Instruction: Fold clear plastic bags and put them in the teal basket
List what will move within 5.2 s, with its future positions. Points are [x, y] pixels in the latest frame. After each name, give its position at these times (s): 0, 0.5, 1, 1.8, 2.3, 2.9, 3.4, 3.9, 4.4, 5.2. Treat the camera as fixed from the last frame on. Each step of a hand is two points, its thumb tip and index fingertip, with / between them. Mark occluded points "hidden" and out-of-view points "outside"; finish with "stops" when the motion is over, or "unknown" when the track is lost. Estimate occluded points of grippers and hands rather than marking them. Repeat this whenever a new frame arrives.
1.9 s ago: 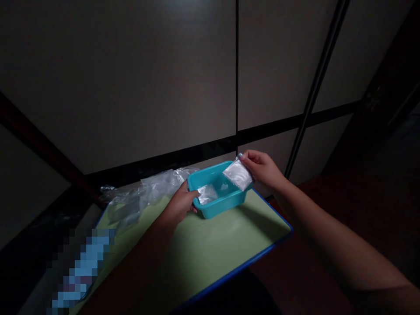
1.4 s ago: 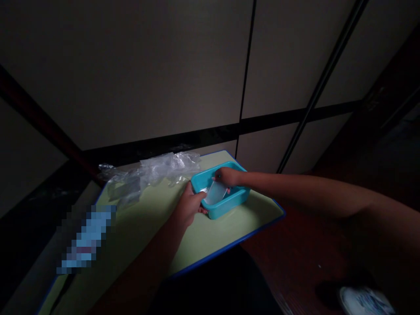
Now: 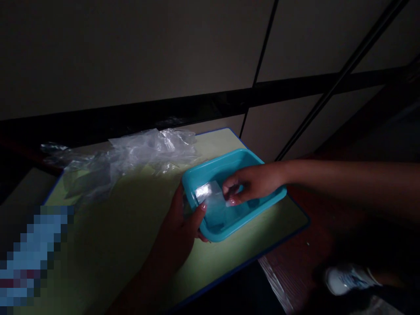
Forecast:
folded clear plastic bag: [206, 194] [210, 198] [210, 197] [209, 195] [205, 195] [203, 200] [201, 202] [206, 202] [208, 197] [208, 197]
folded clear plastic bag: [215, 201] [216, 203] [217, 202] [217, 200] [215, 198] [212, 200] [210, 202] [219, 201] [230, 185] [231, 189]
right hand: [230, 208]/[231, 204] [239, 200]/[242, 194] [246, 180]/[254, 185] [229, 205]/[240, 217] [234, 204]/[223, 203] [219, 209]/[212, 199] [217, 212]/[208, 205] [220, 206]/[215, 204] [237, 187]/[232, 185] [229, 175]/[230, 176]

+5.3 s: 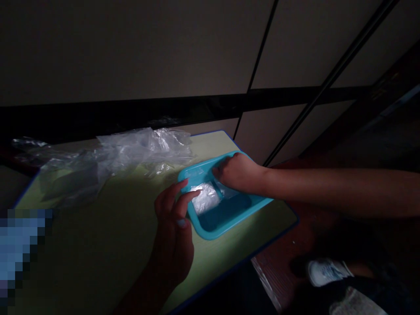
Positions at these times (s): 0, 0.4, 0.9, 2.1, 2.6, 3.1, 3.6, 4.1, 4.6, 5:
teal plastic basket: [226, 195] [226, 195] [226, 195] [226, 195] [227, 194] [240, 163] [219, 140] [214, 138] stops
left hand: [185, 221]/[201, 195] [185, 222]/[201, 194] [186, 224]/[202, 195] [183, 221]/[201, 195] [85, 194]/[140, 161] [111, 186]/[152, 166] [119, 184]/[158, 169] [126, 183]/[156, 175] [68, 195]/[98, 186] [59, 203]/[100, 189]
right hand: [224, 173]/[222, 175] [223, 179]/[221, 179] [227, 181]/[227, 183] [239, 190]/[241, 197] [253, 225]/[225, 198] [242, 182]/[243, 179] [223, 148]/[223, 144] [186, 150]/[180, 139] [111, 187]/[96, 171] [101, 186]/[95, 180]

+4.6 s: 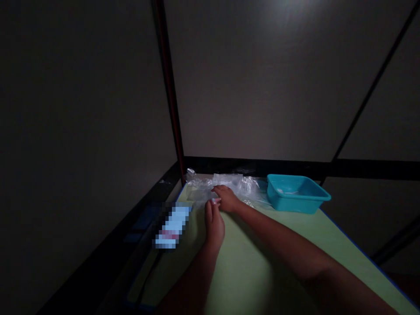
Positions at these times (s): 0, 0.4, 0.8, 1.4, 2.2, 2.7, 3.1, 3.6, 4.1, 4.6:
unfolded clear plastic bag: [201, 189] [200, 189] [217, 200] [248, 202] [240, 230] [238, 244] [233, 231] [245, 231] [243, 228] [245, 233]
left hand: [215, 199]/[222, 199] [209, 202]/[219, 202] [206, 198]/[214, 200] [234, 207]/[233, 205] [238, 217]/[235, 221] [249, 224]/[241, 223] [229, 203]/[229, 206] [250, 226]/[245, 227] [244, 218]/[237, 219] [241, 233]/[238, 224]
right hand: [215, 204]/[211, 191] [206, 201]/[203, 196] [219, 212]/[215, 209] [268, 191]/[253, 195] [243, 221]/[246, 220] [245, 215]/[249, 218] [256, 215]/[258, 216] [251, 219]/[253, 219] [252, 217]/[257, 218] [262, 232]/[267, 225]

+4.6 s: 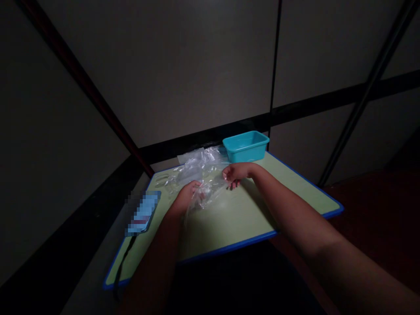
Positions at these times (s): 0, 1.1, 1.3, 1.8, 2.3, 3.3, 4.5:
unfolded clear plastic bag: [207, 192] [208, 209] [208, 210] [220, 210] [219, 206] [221, 208] [224, 204]
left hand: [206, 195]/[203, 189] [201, 195]/[193, 182] [196, 183]/[194, 178] [215, 210]/[203, 215] [213, 216]/[203, 214] [228, 224]/[225, 196] [230, 225]/[232, 201]
right hand: [222, 187]/[226, 180] [226, 231]/[225, 225] [221, 222]/[219, 216] [214, 200]/[211, 201] [217, 192]/[209, 182] [210, 188]/[217, 193] [213, 164]/[213, 166]

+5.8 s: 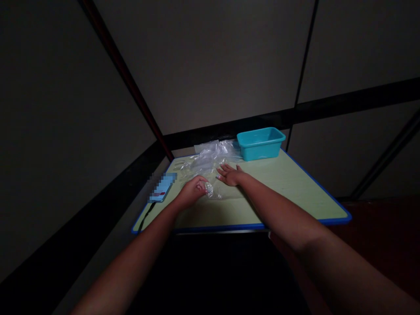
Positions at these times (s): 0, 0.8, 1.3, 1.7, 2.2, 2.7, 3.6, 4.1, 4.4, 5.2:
unfolded clear plastic bag: [218, 187] [219, 186] [216, 186] [209, 189] [220, 188] [212, 188] [214, 192] stops
left hand: [209, 192]/[209, 183] [236, 198]/[226, 181] [221, 197]/[212, 185] [189, 204]/[181, 193] [226, 180]/[221, 172] [199, 175]/[196, 170] [216, 204]/[211, 188] [210, 210]/[206, 193] [210, 209]/[206, 191] [212, 182]/[207, 174]

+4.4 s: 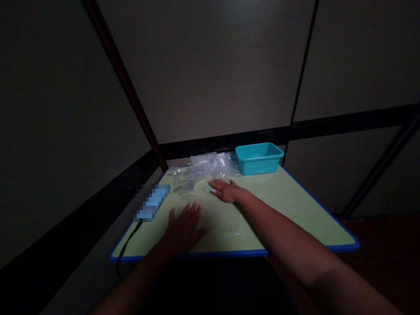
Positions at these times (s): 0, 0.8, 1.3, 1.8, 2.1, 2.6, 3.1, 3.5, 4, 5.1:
left hand: [206, 229]/[202, 208] [209, 197]/[203, 188] [167, 190]/[165, 185] [220, 210]/[217, 189] [222, 218]/[218, 192] [211, 197]/[209, 188] [219, 202]/[220, 190] [212, 197]/[210, 188] [212, 199]/[210, 188] [210, 215]/[212, 202]
right hand: [211, 191]/[209, 181] [225, 219]/[218, 186] [225, 219]/[218, 187] [227, 217]/[218, 187] [215, 214]/[215, 184] [218, 217]/[216, 185] [218, 217]/[217, 186] [219, 215]/[218, 186] [207, 213]/[208, 186] [220, 209]/[220, 186]

